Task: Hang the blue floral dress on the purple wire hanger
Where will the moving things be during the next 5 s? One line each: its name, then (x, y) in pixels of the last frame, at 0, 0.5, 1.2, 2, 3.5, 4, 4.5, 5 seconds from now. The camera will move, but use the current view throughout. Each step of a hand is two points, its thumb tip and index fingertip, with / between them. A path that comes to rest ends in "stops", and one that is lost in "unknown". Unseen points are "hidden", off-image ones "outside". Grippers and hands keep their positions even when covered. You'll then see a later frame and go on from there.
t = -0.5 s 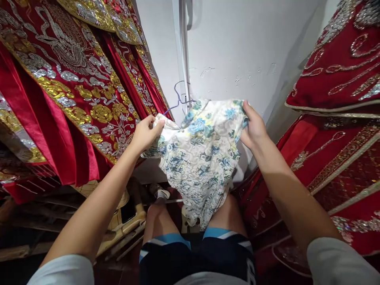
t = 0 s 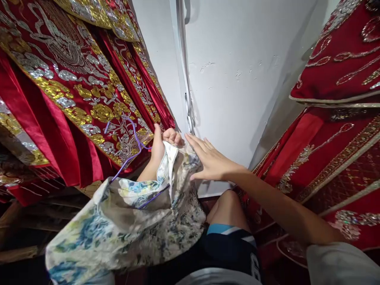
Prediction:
blue floral dress: (140, 226) (188, 162) (188, 174) (193, 161) (200, 171) (201, 209) (199, 195) (191, 184)
purple wire hanger: (140, 158) (198, 114) (192, 127) (194, 125) (176, 130) (182, 127) stops
left hand: (162, 122)/(171, 141) (149, 150)/(170, 150) (185, 192)/(176, 182) (206, 190)/(207, 195) unknown
right hand: (189, 177)/(182, 135) (220, 138)/(227, 127) (202, 193)/(201, 197) (206, 168)/(206, 177) (206, 180)/(209, 189) (195, 204)/(193, 194) (209, 155)/(203, 146) (212, 148)/(216, 153)

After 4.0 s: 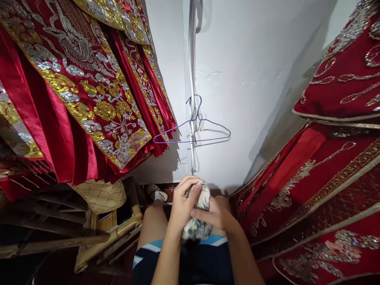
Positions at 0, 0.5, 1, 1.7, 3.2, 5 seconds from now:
blue floral dress: (198, 218) (196, 202) (189, 189) (201, 181) (199, 167) (181, 174)
purple wire hanger: (193, 129) (193, 129) (193, 129) (204, 127) (209, 106) (195, 130)
left hand: (199, 185)/(202, 184) (175, 215)/(174, 221) (151, 178)/(148, 182) (170, 140)/(175, 141) (161, 144)/(150, 124) unknown
right hand: (191, 211)/(189, 201) (209, 161)/(203, 151) (212, 154)/(216, 160) (235, 143)/(240, 130) (253, 132)/(244, 135) (198, 192)/(198, 195)

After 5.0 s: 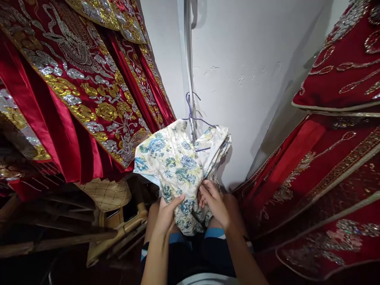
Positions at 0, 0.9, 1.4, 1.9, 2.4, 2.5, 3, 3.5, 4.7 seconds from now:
blue floral dress: (183, 170) (189, 173) (189, 166) (189, 167) (188, 166) (188, 166) (192, 167) (192, 166) (192, 163)
right hand: (200, 187)/(200, 190) (202, 193)/(206, 205) (196, 196)/(199, 206) (199, 189)/(197, 200) (201, 175)/(198, 184) (201, 172)/(198, 180) (198, 145)/(198, 153) (201, 131)/(200, 137) (203, 147)/(200, 152)

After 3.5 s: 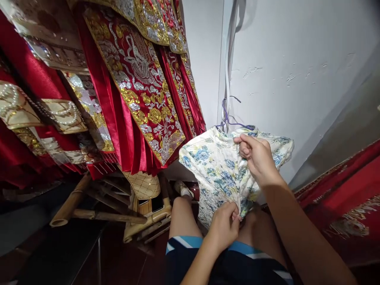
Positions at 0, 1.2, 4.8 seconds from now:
blue floral dress: (226, 170) (228, 167) (229, 187)
left hand: (238, 218)/(237, 220) (231, 196)/(227, 203) (190, 165)/(193, 165)
right hand: (240, 135)/(238, 141) (241, 151)/(237, 156) (260, 158)/(250, 154)

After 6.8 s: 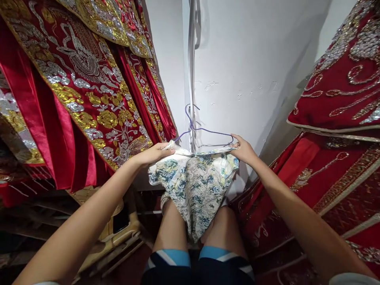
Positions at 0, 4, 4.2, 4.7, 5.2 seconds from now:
blue floral dress: (193, 182) (175, 178) (183, 173) (186, 179) (183, 169)
purple wire hanger: (199, 137) (192, 136) (193, 129) (186, 141) (186, 141)
left hand: (177, 153)/(180, 153) (175, 204)/(179, 202) (186, 207)/(186, 205) (165, 202)/(163, 199) (192, 201)/(192, 206)
right hand: (229, 152)/(230, 136) (192, 198)/(192, 203) (193, 190)/(195, 198) (196, 196)/(200, 207) (189, 164)/(192, 174)

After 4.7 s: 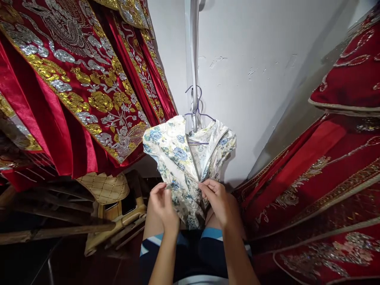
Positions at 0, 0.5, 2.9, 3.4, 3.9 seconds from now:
blue floral dress: (189, 166) (185, 156) (199, 192) (211, 229) (201, 201)
left hand: (167, 188)/(165, 185) (195, 188)/(195, 192) (197, 184)/(201, 188) (180, 200)/(190, 175) (168, 199)/(159, 200)
right hand: (199, 183)/(203, 194) (192, 151)/(195, 161) (219, 187)/(209, 196) (197, 191)/(199, 197) (221, 188)/(221, 194)

